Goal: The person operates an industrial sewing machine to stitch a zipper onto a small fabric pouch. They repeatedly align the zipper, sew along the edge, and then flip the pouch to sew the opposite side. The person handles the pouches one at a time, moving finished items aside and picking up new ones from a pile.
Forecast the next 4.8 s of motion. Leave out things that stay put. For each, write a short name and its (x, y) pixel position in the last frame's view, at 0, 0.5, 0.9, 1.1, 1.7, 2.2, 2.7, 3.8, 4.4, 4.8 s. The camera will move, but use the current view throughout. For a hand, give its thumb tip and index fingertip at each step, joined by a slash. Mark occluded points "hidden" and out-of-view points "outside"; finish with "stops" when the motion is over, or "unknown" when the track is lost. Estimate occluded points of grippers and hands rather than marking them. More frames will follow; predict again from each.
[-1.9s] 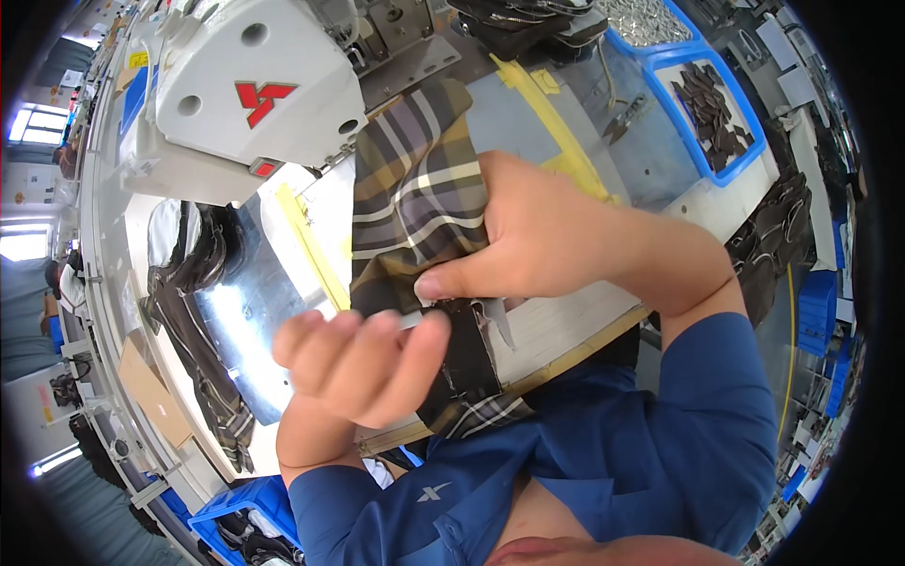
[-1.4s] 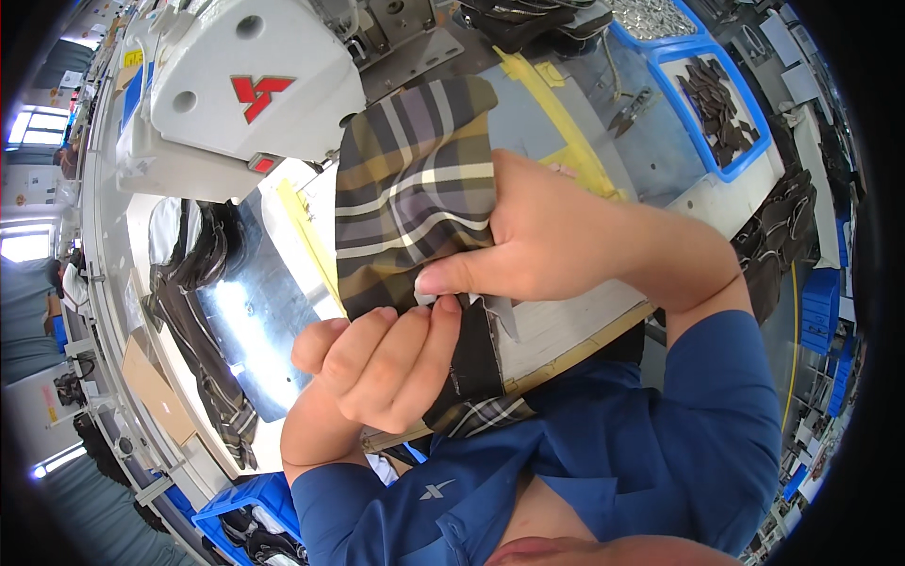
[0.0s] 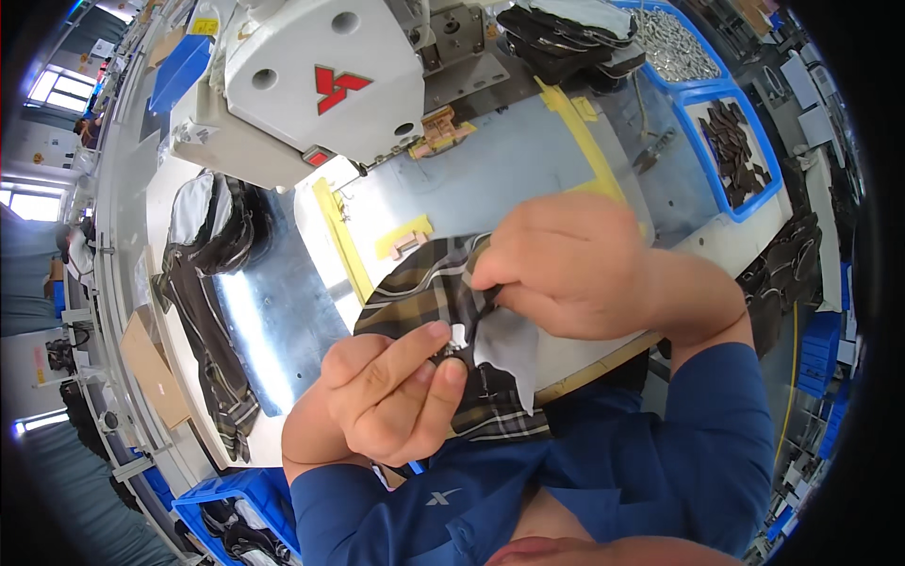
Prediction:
dark zippered pouch with plaid lining: (460, 318) (458, 318) (450, 324) (486, 345) (468, 324) (450, 314) (461, 322) (478, 313) (489, 354) (504, 266)
left hand: (432, 351)/(457, 360) (460, 364)/(475, 379) (462, 365)/(478, 382) (457, 361)/(471, 371) (447, 381)/(419, 356) (420, 359)/(419, 341) (432, 342)/(437, 338) (467, 368)/(469, 345) (464, 298)/(449, 277) (467, 213)/(424, 169)
right hand: (500, 291)/(485, 279) (504, 321)/(502, 305) (490, 321)/(487, 311) (492, 319)/(472, 304) (502, 329)/(496, 310) (507, 344)/(497, 332) (505, 359)/(498, 341) (511, 352)/(505, 347) (488, 295)/(480, 271) (469, 165)/(486, 155)

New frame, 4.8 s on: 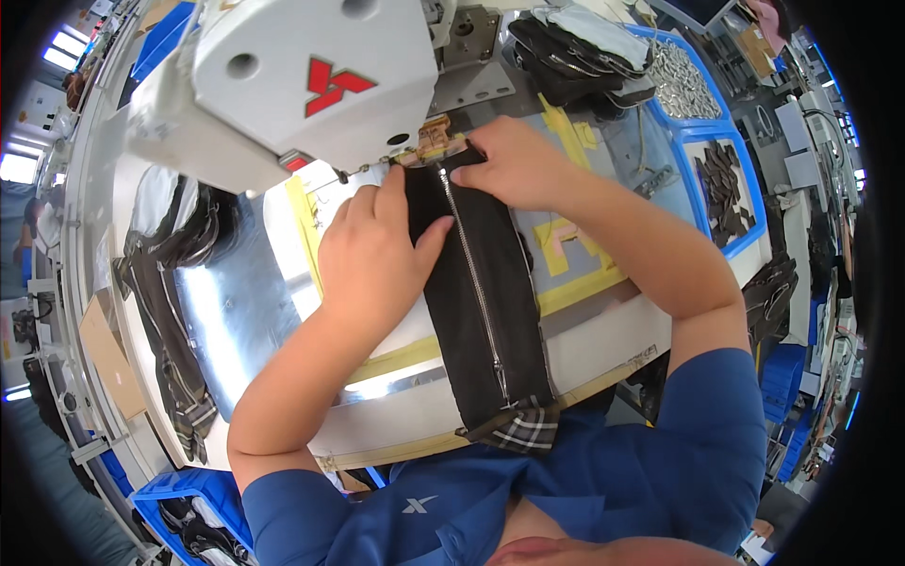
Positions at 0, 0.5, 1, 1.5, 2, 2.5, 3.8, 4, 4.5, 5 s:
dark zippered pouch with plaid lining: (481, 290) (487, 289) (490, 298) (490, 300) (491, 303) (492, 302) (484, 290) (486, 288) (498, 282) (503, 282)
small dark brown tab: hidden hidden hidden hidden hidden hidden (694, 162) (678, 132) (460, 183) (448, 182)
left hand: (447, 231)/(407, 179) (477, 280)/(438, 186) (482, 288)/(444, 189) (481, 288)/(446, 186) (479, 290)/(444, 189) (475, 292)/(442, 191) (461, 274)/(444, 181) (469, 278)/(455, 189) (487, 298)/(487, 232) (489, 301)/(488, 233)
right hand: (454, 179)/(473, 169) (449, 163)/(479, 157) (463, 214)/(457, 179) (463, 219)/(450, 170) (463, 224)/(453, 177) (461, 228)/(450, 180) (696, 164)/(699, 156) (675, 128)/(676, 126) (468, 174)/(466, 168) (470, 198)/(464, 186)

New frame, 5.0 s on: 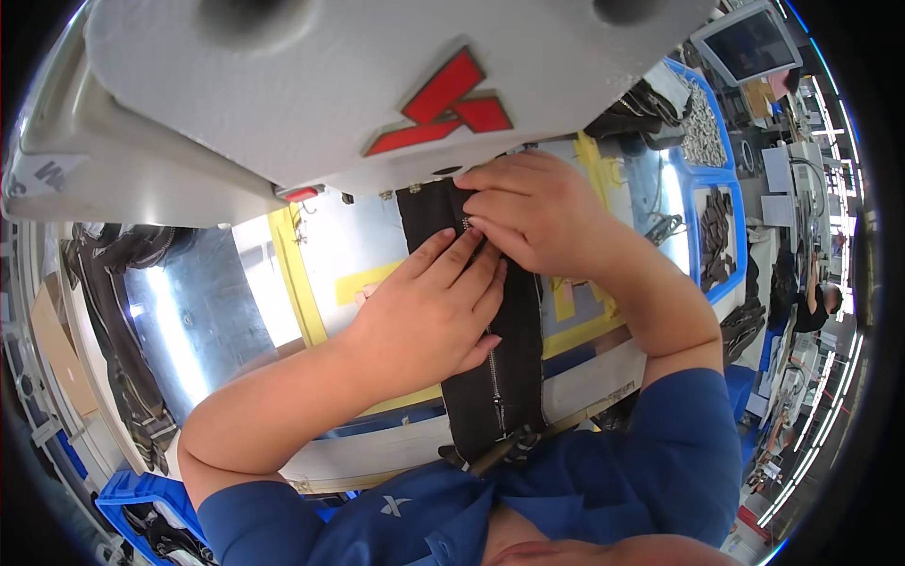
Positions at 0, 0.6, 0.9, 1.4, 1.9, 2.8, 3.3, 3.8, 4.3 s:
dark zippered pouch with plaid lining: (509, 323) (508, 325) (491, 320) (488, 316) (479, 331) (453, 330) (453, 329) (457, 331) (473, 319)
small dark brown tab: (462, 201) (458, 204) (453, 199) (452, 200) (448, 191) (413, 188) (416, 192) (420, 193) (437, 188)
left hand: (488, 337)/(499, 266) (487, 337)/(498, 267) (472, 296)/(458, 218) (459, 296)/(447, 217) (451, 292)/(442, 213) (431, 281)/(405, 208) (438, 283)/(413, 209) (434, 284)/(414, 205) (454, 295)/(434, 205)
right hand: (484, 224)/(480, 209) (479, 220)/(467, 199) (473, 213)/(464, 195) (482, 236)/(474, 220) (485, 220)/(481, 211) (452, 228)/(434, 200) (453, 232)/(439, 202) (452, 233)/(436, 207) (574, 173)/(564, 151)

